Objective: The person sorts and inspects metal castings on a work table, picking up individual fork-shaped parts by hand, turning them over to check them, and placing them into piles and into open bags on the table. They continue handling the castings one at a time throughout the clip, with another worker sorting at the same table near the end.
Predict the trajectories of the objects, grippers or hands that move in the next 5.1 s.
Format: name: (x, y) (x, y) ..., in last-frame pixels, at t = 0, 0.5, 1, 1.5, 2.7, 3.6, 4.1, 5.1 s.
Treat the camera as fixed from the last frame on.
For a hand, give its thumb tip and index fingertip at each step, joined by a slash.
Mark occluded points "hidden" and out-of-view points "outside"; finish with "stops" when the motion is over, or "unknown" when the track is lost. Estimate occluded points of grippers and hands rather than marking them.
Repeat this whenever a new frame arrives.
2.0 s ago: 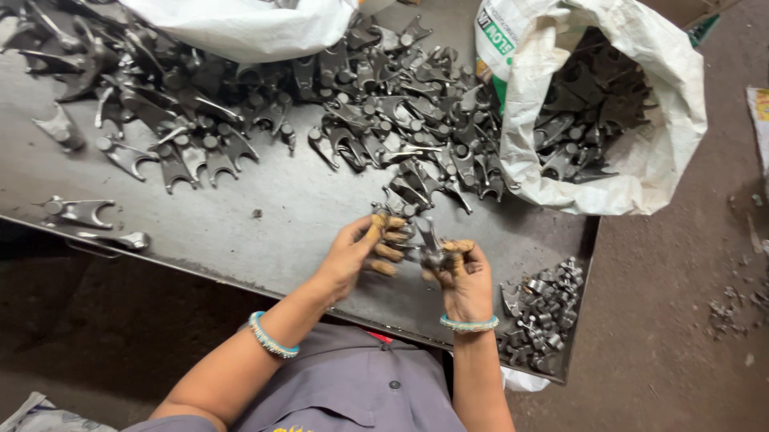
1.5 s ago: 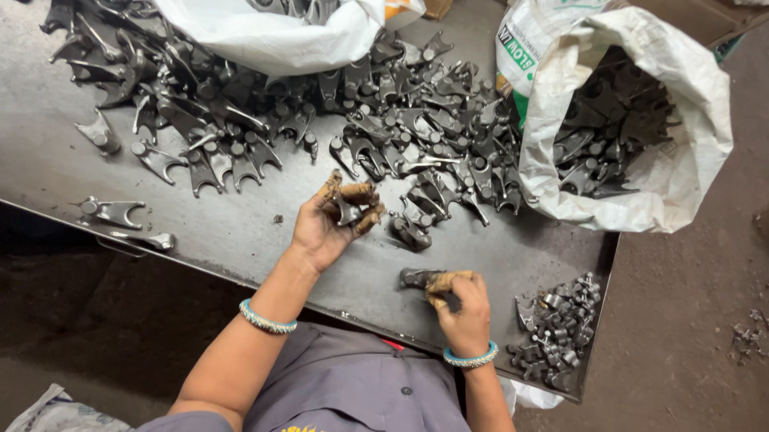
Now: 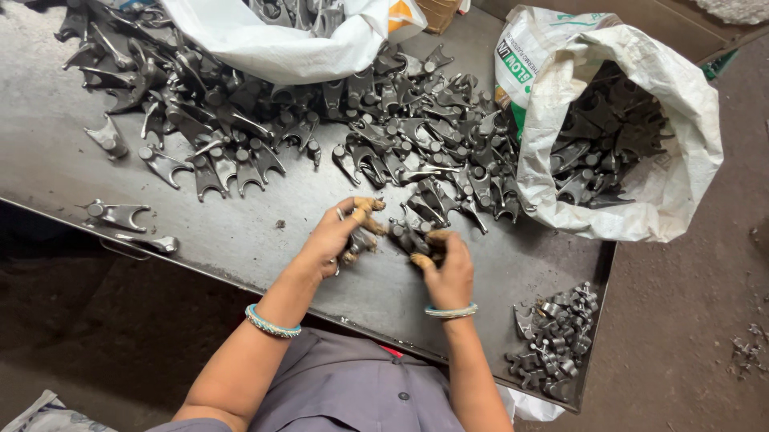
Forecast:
bunch of metal fork castings: (357, 240) (375, 257) (359, 242) (383, 253) (363, 241) (360, 240) (357, 241) (586, 175)
metal fork casting: (408, 238) (448, 245) (422, 257) (470, 259) (415, 261) (420, 265) (439, 266) (601, 201)
left hand: (364, 206)/(376, 208) (394, 225)/(400, 234) (344, 200)/(380, 217) (361, 209)/(405, 225) (352, 210)/(379, 208) (348, 209)/(375, 207) (345, 210)/(375, 209) (584, 122)/(594, 117)
right hand: (415, 256)/(435, 237) (460, 260)/(456, 241) (438, 262)/(443, 244) (494, 266)/(482, 259) (419, 270)/(420, 247) (425, 278)/(439, 253) (435, 278)/(465, 259) (620, 188)/(620, 192)

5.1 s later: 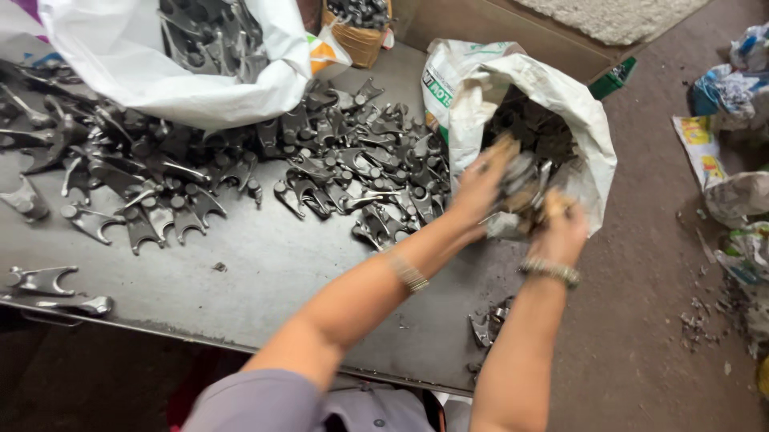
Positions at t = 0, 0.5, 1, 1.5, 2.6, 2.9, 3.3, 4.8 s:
bunch of metal fork castings: hidden hidden (387, 261) (416, 283) (389, 287) (323, 263) (326, 271) (350, 245)
metal fork casting: hidden hidden hidden hidden hidden (394, 289) (393, 299) (420, 278)
left hand: (506, 139)/(516, 133) (356, 199)/(351, 160) (333, 238)/(330, 179) (350, 271)/(345, 222) (368, 276)/(374, 271) (314, 231)/(338, 230) (316, 238)/(341, 239) (367, 254)/(360, 224)
right hand: (552, 193)/(553, 197) (411, 227)/(413, 205) (395, 282)/(408, 257) (415, 299)/(433, 277) (421, 303)/(422, 291) (402, 299)/(401, 274) (406, 315)/(428, 290) (428, 283)/(439, 266)

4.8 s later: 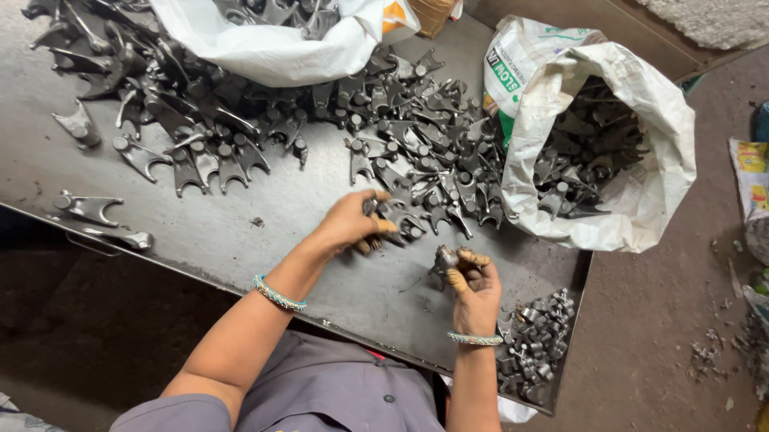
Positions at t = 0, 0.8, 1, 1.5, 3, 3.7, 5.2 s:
bunch of metal fork castings: (380, 218) (340, 228) (343, 235) (361, 253) hidden hidden hidden
metal fork casting: hidden (396, 248) (409, 270) (420, 266) hidden hidden hidden
white sack with orange print: (274, 36) (274, 36) (274, 36) (274, 36) (274, 36) outside outside
heap of metal fork castings: (198, 115) (198, 115) (198, 115) (198, 115) (198, 115) (198, 115) (246, 157)
left hand: (396, 230)/(392, 199) (325, 193)/(350, 199) (333, 200)/(356, 207) (369, 225)/(380, 222) (544, 165)/(539, 116) (289, 19)/outside (264, 90)/(235, 46)
right hand: (451, 270)/(465, 254) (398, 260)/(400, 232) (416, 273)/(420, 251) (442, 262)/(454, 251) (572, 162)/(593, 157) (350, 102)/(384, 54) (248, 117)/(285, 107)

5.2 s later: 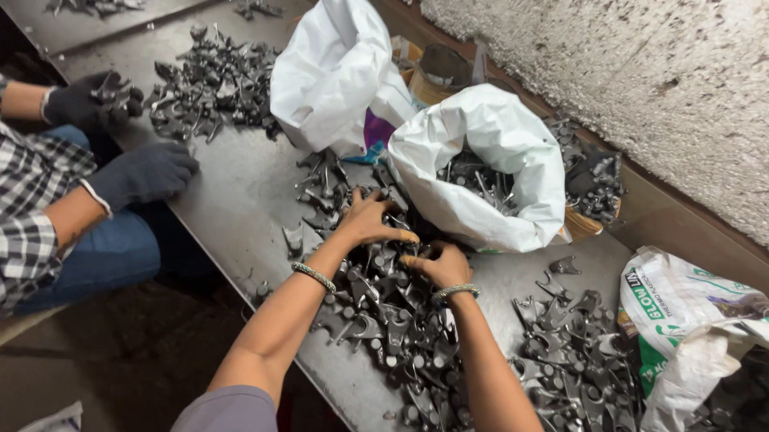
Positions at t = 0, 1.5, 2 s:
heap of metal fork castings: (390, 294) (423, 329) (437, 344)
left hand: (420, 245)/(407, 206) (298, 340)/(298, 319) (290, 329)/(298, 308)
right hand: (398, 258)/(424, 257) (361, 364)/(345, 331) (440, 409)/(423, 390)

